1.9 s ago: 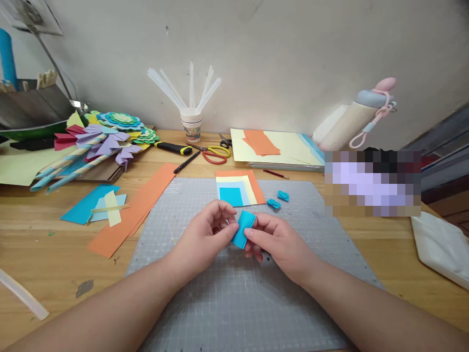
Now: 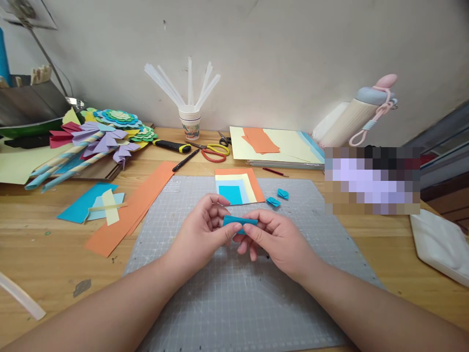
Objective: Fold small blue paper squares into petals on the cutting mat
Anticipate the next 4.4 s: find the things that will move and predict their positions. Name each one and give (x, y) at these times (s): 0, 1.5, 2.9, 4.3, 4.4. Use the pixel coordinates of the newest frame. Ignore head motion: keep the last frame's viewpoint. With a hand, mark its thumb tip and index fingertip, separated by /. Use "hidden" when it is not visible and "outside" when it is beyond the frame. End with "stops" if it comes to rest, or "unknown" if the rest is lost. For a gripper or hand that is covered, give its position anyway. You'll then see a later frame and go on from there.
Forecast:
small blue paper square: (240, 224) (241, 221) (240, 222) (241, 245) (241, 246)
left hand: (249, 223)/(236, 210) (245, 216)/(237, 224) (244, 215)/(237, 223) (250, 233)/(244, 238) (251, 234)/(243, 240)
right hand: (246, 224)/(242, 226) (249, 218)/(248, 225) (250, 219)/(246, 222) (246, 237)/(254, 249) (247, 238)/(256, 250)

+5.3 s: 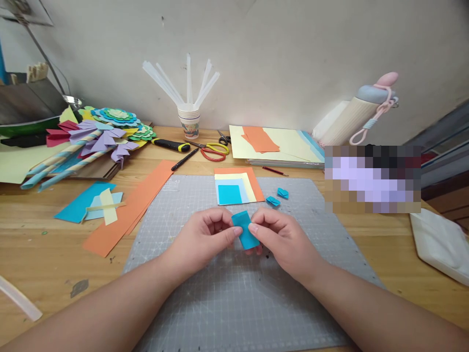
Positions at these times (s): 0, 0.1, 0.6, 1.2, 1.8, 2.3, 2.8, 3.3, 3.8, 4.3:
small blue paper square: (245, 230) (244, 231) (240, 239) (243, 230) (246, 222) (247, 219) (247, 219) (241, 231) (246, 218) (246, 216)
left hand: (253, 229)/(239, 234) (252, 229)/(238, 230) (242, 220)/(232, 238) (251, 227)/(236, 240) (249, 226)/(236, 245) (247, 225)/(238, 240) (247, 221)/(241, 234) (249, 233)/(247, 220) (234, 232)/(248, 225) (243, 228)/(244, 227)
right hand: (252, 225)/(260, 240) (252, 226)/(259, 240) (248, 236)/(258, 247) (253, 228)/(263, 243) (253, 220)/(263, 235) (255, 217)/(262, 232) (250, 221)/(249, 229) (243, 243)/(264, 251) (255, 208)/(257, 219) (255, 209)/(254, 213)

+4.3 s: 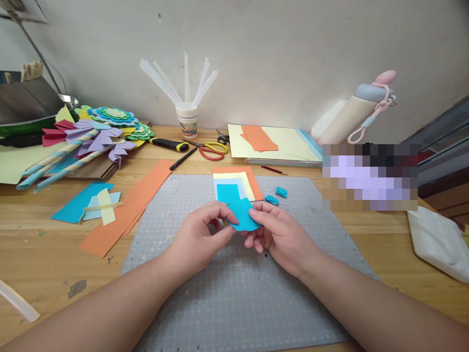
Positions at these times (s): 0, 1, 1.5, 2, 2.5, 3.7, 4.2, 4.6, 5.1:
small blue paper square: (244, 215) (241, 211) (237, 209) (237, 208) (237, 209) (233, 233) (229, 230) stops
left hand: (241, 227)/(243, 227) (245, 217)/(231, 224) (243, 217)/(229, 224) (242, 218)/(228, 225) (247, 218)/(239, 208) (241, 260)/(246, 257) unknown
right hand: (253, 208)/(253, 212) (252, 216)/(258, 222) (251, 218)/(256, 222) (249, 220)/(257, 223) (248, 222)/(257, 226) (248, 239)/(250, 244) (249, 238)/(251, 243) (248, 238)/(251, 243) (245, 240)/(248, 242)

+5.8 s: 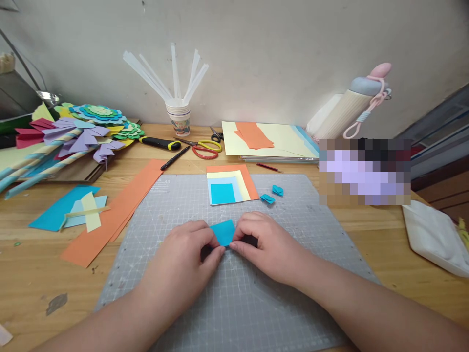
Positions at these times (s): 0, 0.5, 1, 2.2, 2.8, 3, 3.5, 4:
left hand: (226, 246)/(220, 259) (223, 242)/(214, 257) (225, 244)/(217, 255) (220, 244)/(214, 255) (218, 244)/(215, 252) (216, 242)/(215, 251) (217, 244)/(234, 252) (214, 240)/(233, 251)
right hand: (238, 243)/(245, 247) (244, 238)/(247, 244) (241, 238)/(246, 242) (242, 239)/(248, 243) (242, 239)/(248, 243) (242, 239)/(248, 243) (243, 238)/(248, 243) (252, 238)/(244, 237)

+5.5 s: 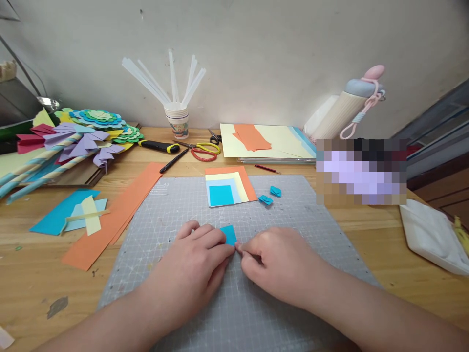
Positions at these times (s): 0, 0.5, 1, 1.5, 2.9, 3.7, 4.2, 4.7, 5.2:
small blue paper square: (226, 237) (221, 240) (223, 241) (227, 241) (234, 244) (218, 227) (224, 240) stops
left hand: (232, 255)/(241, 260) (212, 259)/(206, 277) (219, 254)/(219, 259) (223, 245)/(223, 254) (236, 241)/(228, 250) (226, 227)/(216, 221) (220, 248)/(231, 254) (219, 264)/(227, 271) (223, 265)/(230, 269)
right hand: (255, 252)/(267, 274) (254, 252)/(268, 273) (242, 248)/(241, 244) (238, 253)/(239, 247) (237, 241)/(242, 240) (239, 244)/(232, 245) (238, 248)/(241, 256) (240, 243)/(243, 248) (241, 240)/(243, 244)

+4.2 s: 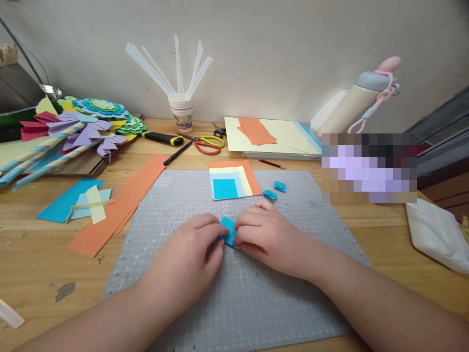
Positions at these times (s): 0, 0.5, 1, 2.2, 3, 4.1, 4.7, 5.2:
small blue paper square: (228, 231) (227, 230) (227, 229) (227, 229) (232, 230) (231, 229) (234, 230) (234, 223)
left hand: (224, 239)/(235, 245) (223, 254)/(231, 261) (227, 255)/(233, 259) (226, 258)/(233, 259) (228, 256)/(233, 260) (222, 253)/(228, 265) (225, 233)/(231, 239) (227, 233)/(239, 243)
right hand: (242, 239)/(245, 247) (243, 235)/(247, 240) (245, 232)/(247, 236) (248, 232)/(248, 237) (247, 249)/(246, 260) (250, 232)/(255, 241) (251, 221)/(255, 223) (243, 225)/(250, 249)

